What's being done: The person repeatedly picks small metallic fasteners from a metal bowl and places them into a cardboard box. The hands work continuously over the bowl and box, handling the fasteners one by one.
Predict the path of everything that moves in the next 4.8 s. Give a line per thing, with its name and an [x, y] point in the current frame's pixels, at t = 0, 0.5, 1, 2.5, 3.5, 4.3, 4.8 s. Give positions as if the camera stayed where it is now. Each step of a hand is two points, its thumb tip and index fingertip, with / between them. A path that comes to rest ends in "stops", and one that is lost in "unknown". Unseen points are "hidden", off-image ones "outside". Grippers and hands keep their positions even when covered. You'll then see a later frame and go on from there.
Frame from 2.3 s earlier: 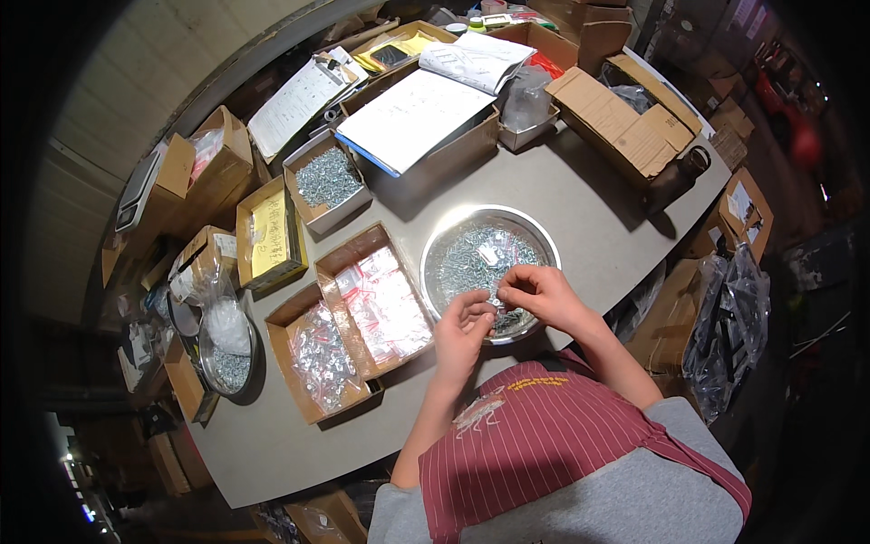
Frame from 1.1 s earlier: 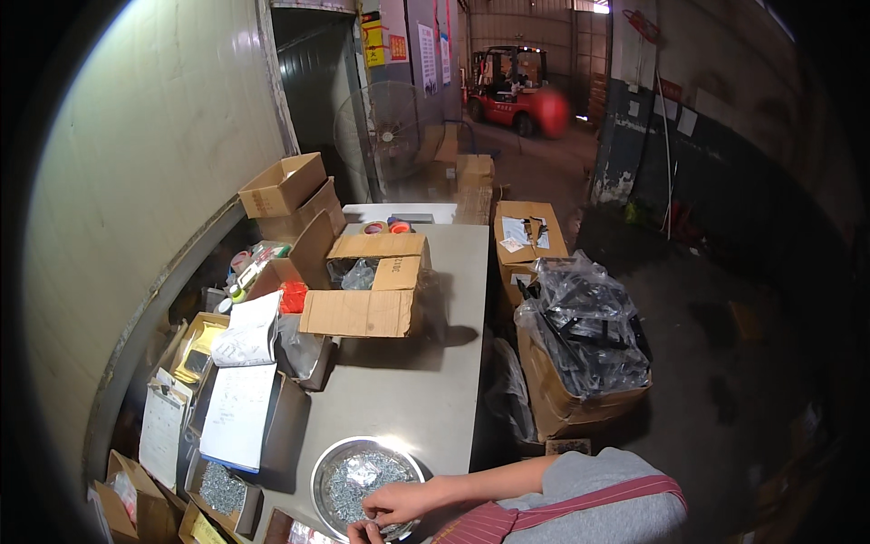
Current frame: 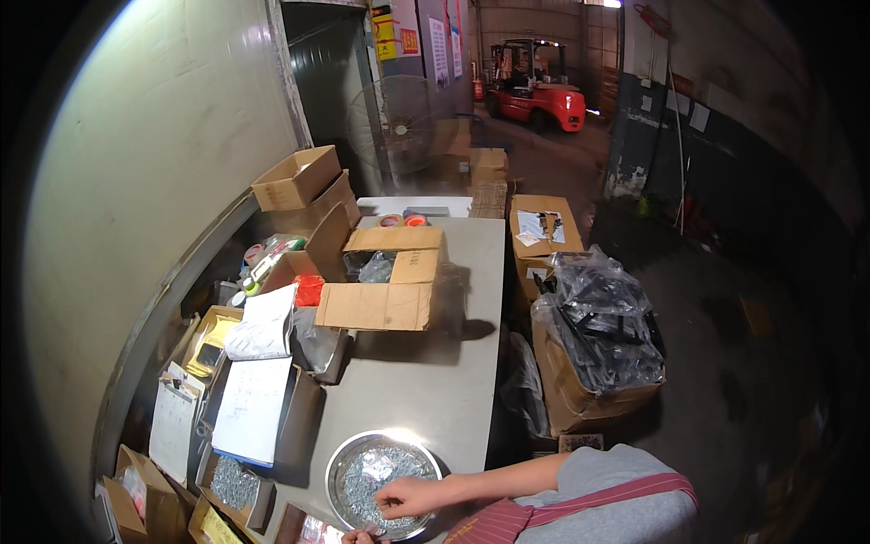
small clear zip bag: [379, 465] [379, 465] [379, 466] [373, 491] [383, 502] [382, 516] [384, 518]
left hand: [365, 534]/[363, 530] outside outside [384, 511]/[361, 502] [385, 513]/[382, 508] [386, 516]/[387, 516] [388, 518]/[395, 519]
right hand: [384, 516]/[392, 509] [415, 491]/[410, 488] [392, 474]/[382, 468] [390, 499]/[383, 491] [399, 506]/[395, 504] [400, 524]/[401, 519] [391, 520]/[401, 514]

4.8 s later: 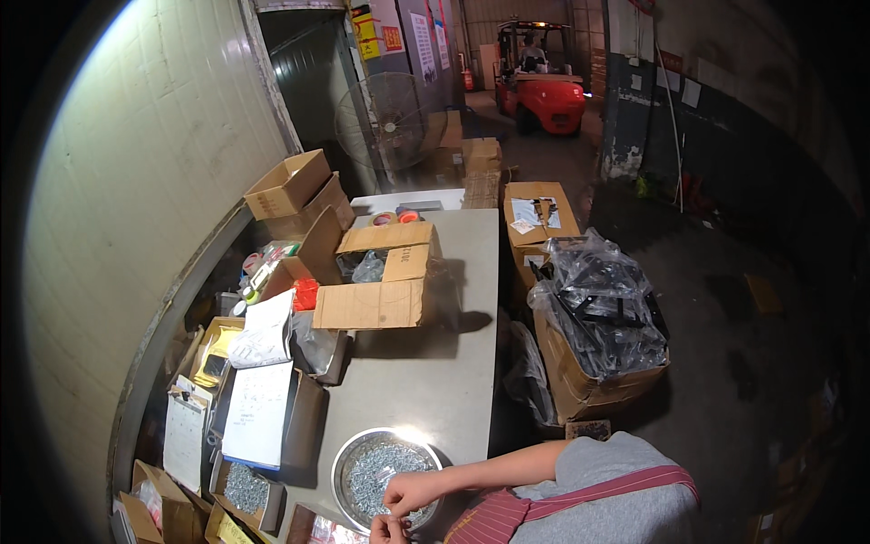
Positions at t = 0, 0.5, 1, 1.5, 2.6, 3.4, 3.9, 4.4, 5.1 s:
left hand: [394, 515]/[402, 515] [403, 511]/[380, 503] stops
right hand: [396, 517]/[406, 510] [396, 508]/[402, 504] [408, 512]/[392, 514] [396, 505]/[398, 503] [398, 512]/[384, 515] [425, 510]/[410, 491] [408, 503]/[407, 490] [394, 467]/[401, 479] [404, 474]/[398, 478]

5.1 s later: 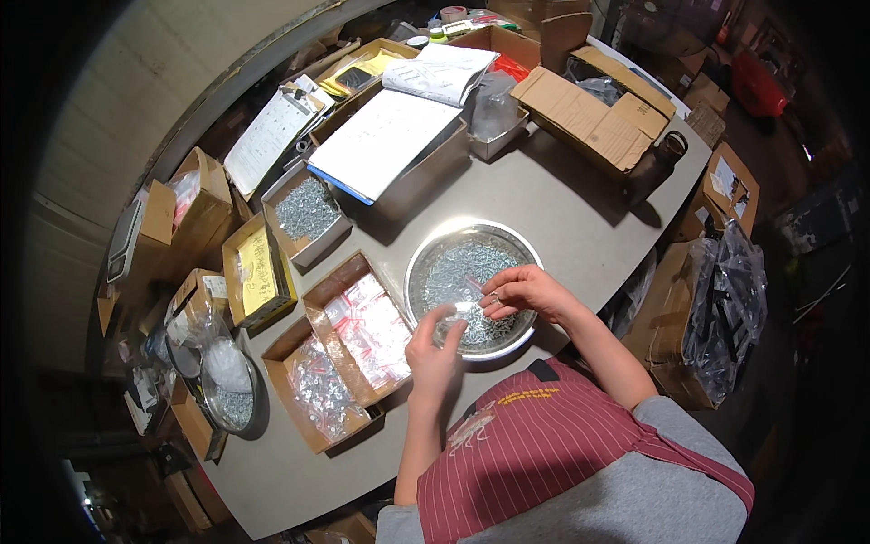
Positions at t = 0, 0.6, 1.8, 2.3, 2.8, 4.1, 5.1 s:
small clear zip bag: [450, 321] [458, 322] [487, 330] [463, 322] [446, 321] [459, 318] [477, 328]
left hand: [463, 325]/[451, 312] [472, 328]/[455, 312] [497, 331]/[482, 311] [472, 329]/[462, 313] [451, 319]/[448, 318] [449, 316]/[455, 316] [475, 328]/[475, 332]
right hand: [498, 292]/[486, 291] [495, 291]/[482, 288] [505, 310]/[484, 302] [476, 315]/[478, 312] [464, 326]/[469, 317] [479, 301]/[475, 304] [486, 320]/[484, 317]

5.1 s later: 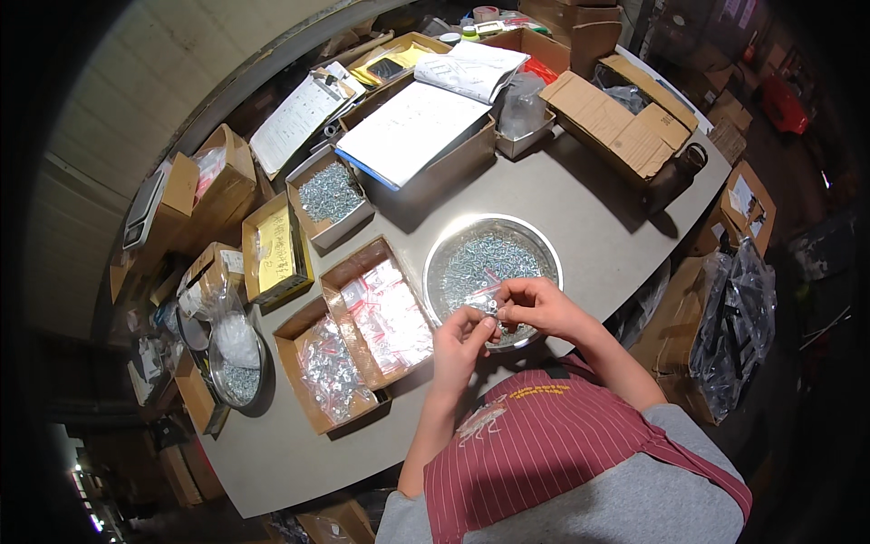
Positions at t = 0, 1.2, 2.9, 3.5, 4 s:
small clear zip bag: [477, 292] [487, 294] [470, 309] [470, 302] [454, 313]
left hand: [490, 319]/[490, 323] [449, 317]/[447, 305] [464, 329]/[469, 315] [476, 318]/[462, 295] [463, 315]/[456, 300]
right hand: [501, 313]/[499, 310] [484, 313]/[484, 307] [476, 323]/[482, 328] [479, 304]/[489, 303] [484, 292]/[494, 286]

